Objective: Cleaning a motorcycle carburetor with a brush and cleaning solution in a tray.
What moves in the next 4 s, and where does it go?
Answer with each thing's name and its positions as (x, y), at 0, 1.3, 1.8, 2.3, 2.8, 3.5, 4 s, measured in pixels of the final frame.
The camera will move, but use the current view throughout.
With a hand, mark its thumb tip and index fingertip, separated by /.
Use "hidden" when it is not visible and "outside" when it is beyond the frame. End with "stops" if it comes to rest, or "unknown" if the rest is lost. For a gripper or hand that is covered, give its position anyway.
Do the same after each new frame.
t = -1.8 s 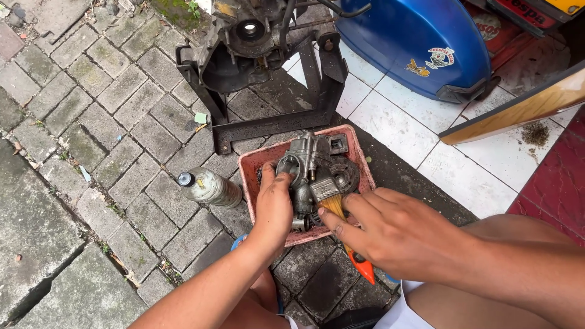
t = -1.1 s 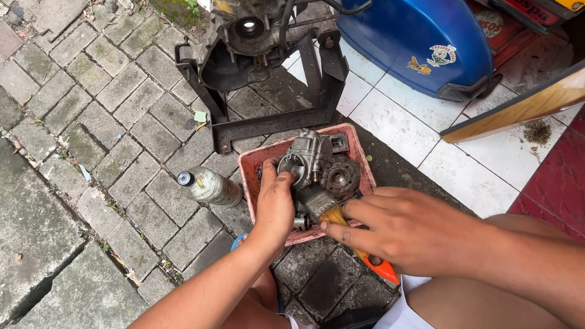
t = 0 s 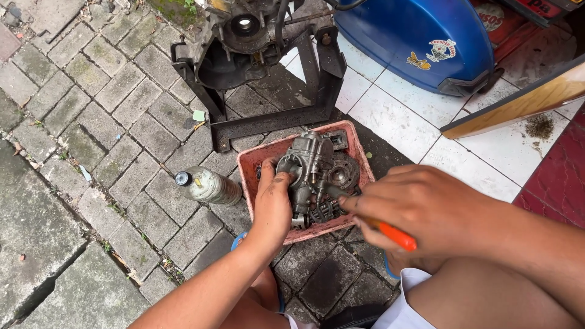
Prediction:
paintbrush with orange-tipped handle: (367, 218) (384, 215) (378, 203) (376, 203) (379, 218) (369, 235) (367, 219)
right hand: (358, 220)/(343, 207) (369, 207)/(354, 207) (364, 204)/(355, 197) (361, 199)/(366, 203) (365, 222)/(346, 219) (361, 244)/(344, 238) (358, 228)/(339, 217)

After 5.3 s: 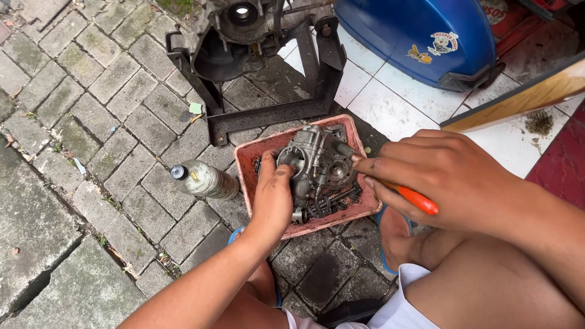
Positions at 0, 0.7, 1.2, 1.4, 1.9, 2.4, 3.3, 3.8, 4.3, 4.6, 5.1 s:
grey metal carburetor: (307, 162) (305, 165) (308, 166) (308, 165) (305, 164) (303, 162) (306, 163) (311, 170) (324, 187) (327, 197) (324, 202)
paintbrush with orange-tipped handle: (382, 178) (371, 191) (371, 196) (369, 193) (395, 157) (404, 166) (393, 179) (396, 183) (386, 199) (387, 204) (401, 197)
left hand: (286, 169)/(292, 162) (285, 170)/(289, 162) (287, 171)/(287, 154) (288, 171)/(292, 159) (283, 169)/(289, 162) (275, 168)/(284, 153) (280, 169)/(287, 159) (295, 173)/(297, 164) (313, 193)/(316, 177) (314, 200)/(318, 178) (314, 217)/(313, 187)
right hand: (373, 181)/(359, 168) (362, 194)/(351, 187) (364, 203)/(345, 188) (366, 204)/(350, 187) (381, 161)/(364, 147) (385, 169)/(369, 154) (377, 185)/(365, 175) (376, 190)/(361, 179) (366, 212)/(359, 201) (367, 215)/(361, 208) (381, 206)/(366, 194)

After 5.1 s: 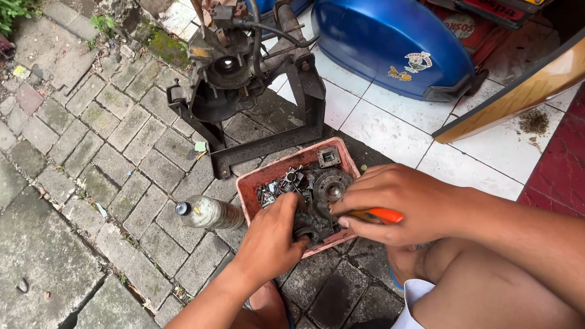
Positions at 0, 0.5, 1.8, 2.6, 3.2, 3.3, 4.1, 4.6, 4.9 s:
grey metal carburetor: (309, 225) (290, 201) (276, 174) (280, 177) (278, 184) (278, 183) (277, 187) stops
paintbrush with orange-tipped handle: (361, 215) (359, 206) (320, 161) (322, 152) (333, 158) (327, 163) (330, 146) (326, 155) (325, 151)
left hand: (301, 241)/(296, 212) (280, 221)/(280, 180) (266, 193)/(260, 153) (274, 194)/(267, 165) (275, 204)/(265, 174) (277, 202)/(261, 172) (274, 211)/(261, 180) stops
right hand: (344, 225)/(331, 215) (338, 215)/(328, 205) (292, 174)/(296, 177) (305, 161)/(299, 165) (317, 165)/(310, 167) (314, 172)/(307, 174) (312, 153)/(310, 158) (306, 164)/(305, 167) (307, 156)/(306, 159)

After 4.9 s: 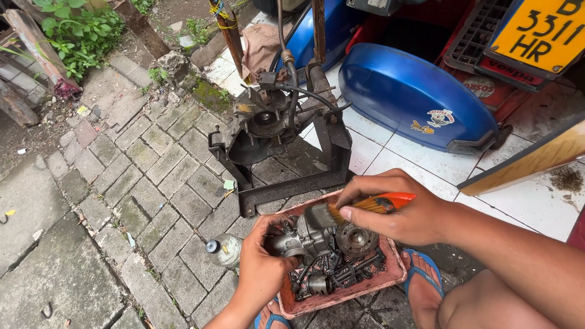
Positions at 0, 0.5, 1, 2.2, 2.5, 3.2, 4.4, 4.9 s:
paintbrush with orange-tipped handle: (359, 208) (359, 211) (346, 255) (335, 255) (335, 253) (347, 205) (347, 221) (358, 243)
left hand: (303, 260)/(294, 225) (303, 257)/(291, 226) (302, 254)/(288, 225) (303, 261)/(301, 224) (302, 262)/(293, 211) (304, 263)/(302, 224) (305, 264)/(298, 222) (303, 265)/(298, 221)
right hand: (342, 212)/(340, 214) (341, 217)/(341, 220) (331, 258)/(328, 254) (327, 263)/(309, 250) (327, 255)/(308, 249) (330, 215)/(331, 211) (329, 227)/(338, 230) (336, 252)/(336, 245)

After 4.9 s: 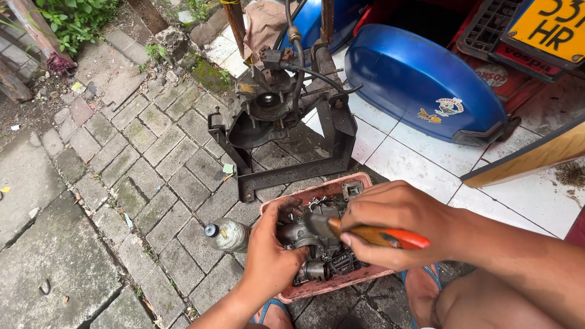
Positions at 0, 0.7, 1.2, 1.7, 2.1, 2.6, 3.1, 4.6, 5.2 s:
grey metal carburetor: (308, 228) (312, 230) (313, 228) (307, 225) (307, 222) (304, 216) (303, 214) (302, 220) (304, 221)
paintbrush with orange-tipped handle: (366, 232) (355, 242) (348, 243) (363, 228) (365, 235) (364, 231) (360, 224) (357, 210) (360, 214)
left hand: (305, 252)/(301, 207) (317, 253)/(305, 204) (306, 251)/(296, 198) (299, 243)/(292, 203) (295, 235)/(291, 200) (295, 225)/(287, 203) (293, 222)/(284, 198) (296, 233)/(286, 206) (298, 237)/(288, 209)
right hand: (342, 241)/(342, 234) (341, 246)/(347, 246) (337, 251)/(328, 248) (345, 238)/(344, 232) (345, 239)/(354, 242) (342, 235)/(346, 236) (341, 228)/(341, 228) (339, 221)/(333, 210) (340, 223)/(337, 215)

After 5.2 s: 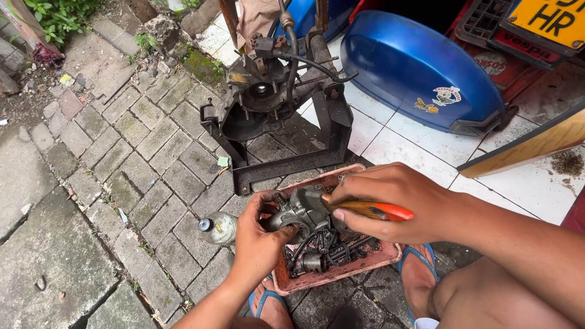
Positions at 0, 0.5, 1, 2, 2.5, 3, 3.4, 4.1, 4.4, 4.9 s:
grey metal carburetor: (300, 213) (301, 213) (302, 215) (306, 219) (306, 217) (306, 218) (307, 218) (307, 217) (307, 218) (306, 227)
paintbrush with orange-tipped handle: (356, 206) (354, 197) (351, 199) (356, 180) (357, 179) (355, 186) (353, 188) (357, 185) (353, 188) (350, 197)
left hand: (294, 229)/(284, 201) (296, 230)/(287, 201) (298, 237)/(291, 203) (298, 238)/(298, 213) (303, 235)/(297, 208) (305, 237)/(300, 209) (308, 236)/(301, 209) (302, 237)/(300, 209) (308, 236)/(300, 207) (299, 248)/(297, 218)
right hand: (337, 215)/(334, 207) (337, 206)/(332, 196) (341, 214)/(329, 201) (339, 189)/(345, 186) (339, 186)/(350, 185) (339, 196)/(340, 188) (338, 197)/(338, 187) (341, 195)/(341, 189) (338, 197)/(339, 189) (336, 213)/(333, 202)

